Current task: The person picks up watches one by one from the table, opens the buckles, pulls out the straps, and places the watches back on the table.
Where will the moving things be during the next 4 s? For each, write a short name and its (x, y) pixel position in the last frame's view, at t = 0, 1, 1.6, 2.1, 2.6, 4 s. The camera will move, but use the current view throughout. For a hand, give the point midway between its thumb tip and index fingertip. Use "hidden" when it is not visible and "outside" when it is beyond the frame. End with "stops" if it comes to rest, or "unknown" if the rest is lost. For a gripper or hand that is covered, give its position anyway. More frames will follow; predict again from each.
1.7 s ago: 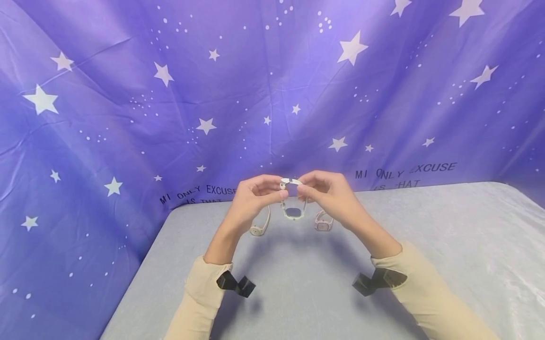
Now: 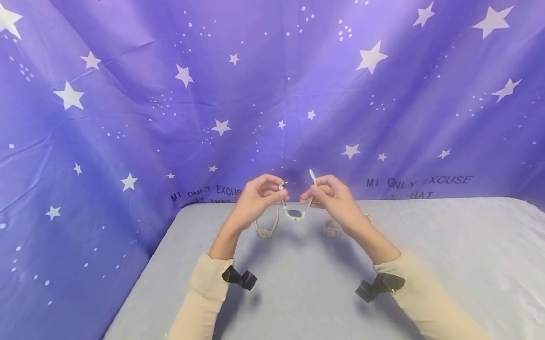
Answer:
pale green watch: (295, 212) (291, 220) (292, 227) stops
left hand: (289, 190) (289, 201) (290, 205) (286, 208) (286, 212) (284, 218)
right hand: (315, 188) (306, 197) (304, 207) (302, 211) (302, 215) (301, 223)

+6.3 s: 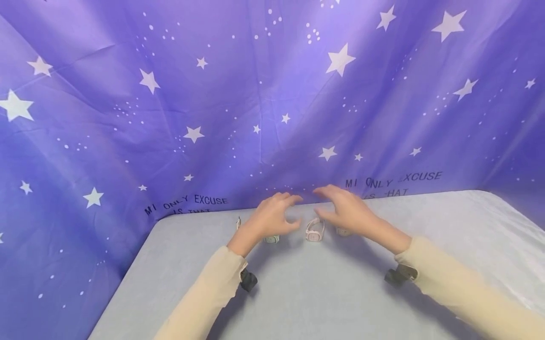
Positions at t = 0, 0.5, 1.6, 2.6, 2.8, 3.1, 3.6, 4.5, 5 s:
pink watch: (314, 231) (314, 231) (316, 232) (306, 219) (301, 210) (294, 206) (293, 208) (296, 205) (296, 204)
left hand: (306, 211) (313, 222) (314, 229) (306, 219) (299, 212) (292, 209) (290, 213) (295, 204) (295, 201)
right hand: (318, 200) (326, 223) (326, 230) (315, 216) (311, 207) (305, 205) (304, 210) (306, 206) (305, 204)

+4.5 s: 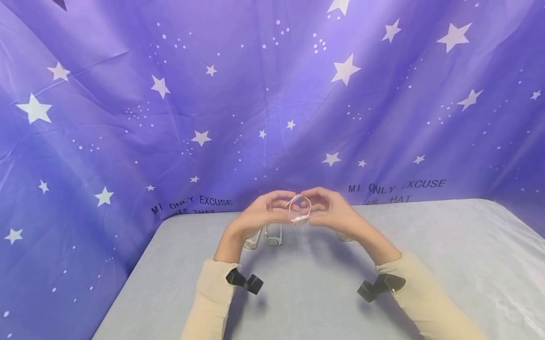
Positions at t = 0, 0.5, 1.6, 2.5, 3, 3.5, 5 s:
pink watch: (300, 212) (299, 209) (297, 210) (297, 214) (296, 218) (297, 219) (295, 223)
left hand: (299, 208) (299, 205) (296, 209) (301, 213) (302, 217) stops

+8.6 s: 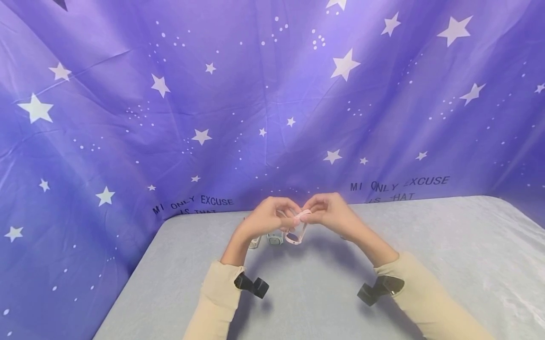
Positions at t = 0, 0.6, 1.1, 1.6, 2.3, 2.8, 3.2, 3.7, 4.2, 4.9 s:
left hand: (303, 221) (303, 221) (306, 220) (305, 218) (305, 212) (307, 213) (305, 215) (306, 208) (311, 209) (311, 212)
right hand: (305, 217) (309, 216) (308, 213) (311, 206) stops

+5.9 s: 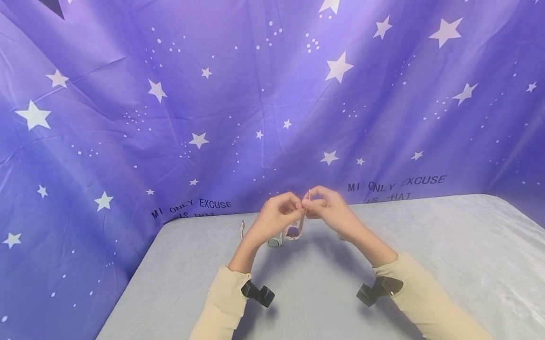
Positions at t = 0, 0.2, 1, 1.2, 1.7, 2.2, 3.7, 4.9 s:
pink watch: (295, 226) (295, 226) (292, 223) (291, 222) (294, 219) stops
left hand: (306, 213) (304, 212) (299, 211) (299, 210) (298, 206) (299, 205) (298, 200) (296, 199)

